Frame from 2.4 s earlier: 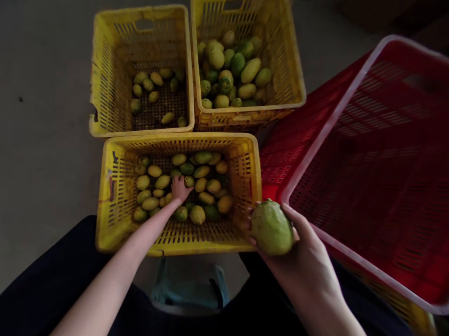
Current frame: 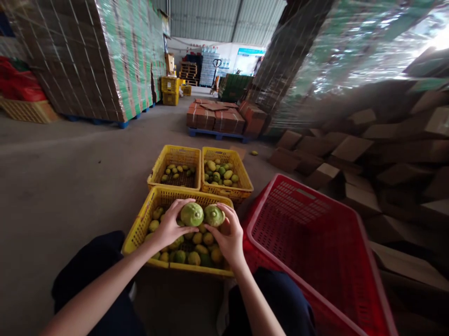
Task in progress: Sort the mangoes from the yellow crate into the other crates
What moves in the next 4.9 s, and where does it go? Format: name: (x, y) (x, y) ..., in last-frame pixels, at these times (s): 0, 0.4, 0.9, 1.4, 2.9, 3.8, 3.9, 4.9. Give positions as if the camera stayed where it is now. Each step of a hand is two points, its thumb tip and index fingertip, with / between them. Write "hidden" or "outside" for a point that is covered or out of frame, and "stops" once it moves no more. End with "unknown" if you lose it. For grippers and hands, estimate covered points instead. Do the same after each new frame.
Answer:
large green mango: (214, 216) (219, 215) (222, 215) (211, 216) (212, 204) (203, 205) (202, 207) (207, 209)
light green mango: (192, 215) (196, 214) (198, 208) (195, 208) (181, 198) (184, 200) stops
left hand: (200, 228)/(195, 202) (199, 220)/(199, 199) (201, 225)/(198, 200) (193, 203)/(198, 204) (171, 180)/(180, 187) (177, 188)/(183, 189) (177, 187)/(182, 189) (182, 185)/(192, 184)
right hand: (207, 223)/(215, 205) (212, 221)/(221, 206) (216, 224)/(225, 204) (216, 212)/(210, 209) (199, 208)/(216, 193) (201, 199)/(207, 198) (204, 196)/(204, 200) (211, 194)/(205, 196)

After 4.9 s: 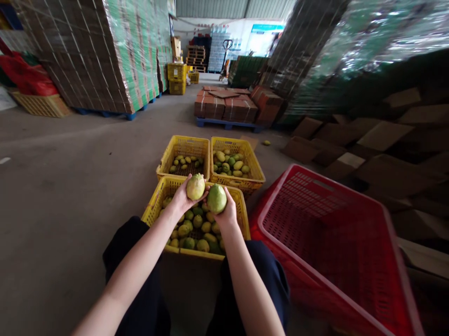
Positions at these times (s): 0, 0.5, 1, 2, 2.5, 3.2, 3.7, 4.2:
large green mango: (217, 199) (237, 205) (246, 208) (201, 280) (235, 153) stops
light green mango: (195, 187) (195, 208) (178, 160) hidden hidden hidden hidden hidden
left hand: (191, 174)/(202, 174) (200, 201)/(202, 206) (182, 189)/(179, 191) unknown
right hand: (222, 184)/(215, 186) (244, 196)/(239, 195) (254, 204)/(249, 202) (194, 269)/(196, 269) (214, 222)/(209, 223) (220, 227)/(217, 222) (242, 212)/(240, 205) (247, 215)/(245, 209)

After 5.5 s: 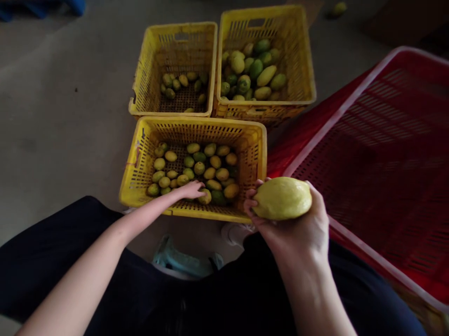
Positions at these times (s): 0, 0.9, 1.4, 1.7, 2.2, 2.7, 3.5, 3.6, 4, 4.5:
large yellow-green mango: (282, 199) (287, 212) (290, 217) (301, 230) (300, 236) (274, 157) (227, 132) (225, 134) (217, 137) (207, 140)
oblong yellow mango: (215, 161) (215, 161) (215, 161) (215, 161) (219, 162) (231, 81) (111, 159) (80, 170) (63, 197) (156, 146)
left hand: (203, 194)/(205, 188) (200, 199)/(209, 188) (211, 190)/(207, 189) (209, 162)/(215, 157) (220, 166)/(226, 162) (201, 27)/(249, 60) (76, 126)/(124, 132) (38, 144)/(109, 140) (41, 184)/(103, 152) (146, 121)/(154, 129)
right hand: (302, 182)/(274, 178) (324, 189)/(297, 186) (320, 189)/(299, 185) (323, 195)/(294, 193) (326, 188)/(294, 183) (412, 138)/(323, 141) (168, 184)/(219, 126) (162, 184)/(206, 130) (150, 187)/(167, 143) (189, 132)/(194, 139)

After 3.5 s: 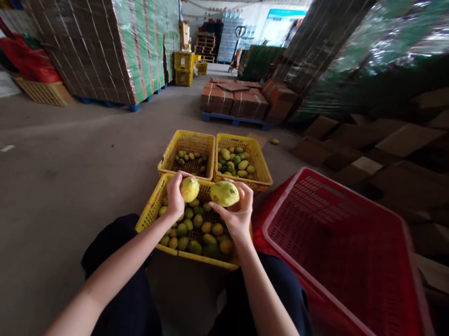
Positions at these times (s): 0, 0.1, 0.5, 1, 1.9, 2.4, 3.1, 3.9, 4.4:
large yellow-green mango: (224, 193) (223, 194) (217, 194) (208, 197) (222, 199) (226, 197) (226, 196) (222, 209) (220, 199)
oblong yellow mango: (189, 189) (189, 189) (194, 193) (191, 190) (191, 185) (202, 187) (200, 186) (201, 201) (196, 188)
left hand: (181, 173)/(192, 179) (178, 177)/(193, 181) (187, 189)/(198, 184) (188, 176)/(192, 181) (190, 170)/(200, 168) (195, 175)/(204, 168) (198, 178)/(210, 176) (204, 185)/(212, 194) (192, 182)/(201, 175)
right hand: (211, 204)/(234, 185) (207, 204)/(231, 185) (202, 204)/(222, 186) (212, 186)/(211, 191) (233, 185)/(220, 183) (240, 186)/(230, 181) (227, 188)/(223, 185) (237, 197)/(219, 194) (227, 192)/(225, 189)

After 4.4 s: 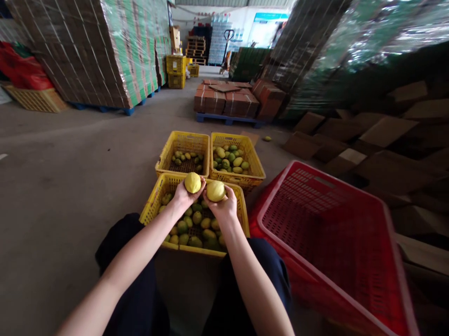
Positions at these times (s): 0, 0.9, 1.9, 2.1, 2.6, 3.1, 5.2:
large yellow-green mango: (215, 191) (236, 204) (231, 150) stops
oblong yellow mango: (193, 183) (185, 159) hidden hidden hidden hidden hidden
left hand: (189, 178)/(197, 171) (185, 180)/(195, 186) (183, 223)/(181, 218) (182, 223)/(181, 220) (172, 229)/(171, 230) (181, 224)/(177, 220) (182, 227)/(175, 226)
right hand: (222, 185)/(220, 183) (243, 198)/(242, 197) (230, 187)/(227, 185) (235, 197)/(230, 192) (242, 197)/(240, 193) (252, 191)/(250, 190) (286, 199)/(284, 200)

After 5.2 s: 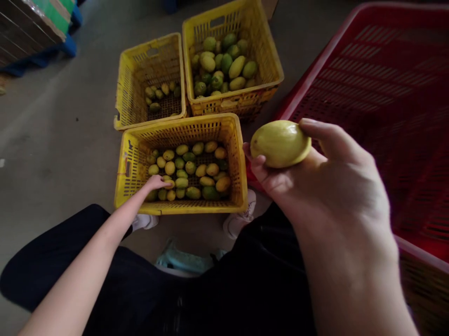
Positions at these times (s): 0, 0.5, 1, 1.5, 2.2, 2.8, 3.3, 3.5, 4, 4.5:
glossy yellow mango: (280, 144) (228, 149) (158, 157) (144, 155) (144, 161) (139, 165) (149, 158) (151, 157) (118, 151) (138, 174)
small yellow mango: (168, 183) (173, 162) (127, 156) (113, 160) (118, 160) (130, 160) (131, 153) (126, 153) (91, 158) (119, 167)
left hand: (173, 185)/(166, 186) (164, 160)/(176, 164) (120, 168)/(134, 145) (122, 180)/(108, 147) (106, 161)/(124, 138) (119, 147)/(136, 147) (121, 139)/(135, 147) (116, 140)/(135, 141) (103, 179)/(91, 140) (108, 154)/(125, 147)
right hand: (297, 120)/(290, 126) (227, 127)/(229, 130) (144, 177)/(160, 138) (140, 176)/(156, 135) (131, 163)/(145, 146) (130, 148)/(137, 148) (142, 130)/(138, 154) (143, 130)/(143, 151) (109, 174)/(112, 118) (117, 158)/(131, 146)

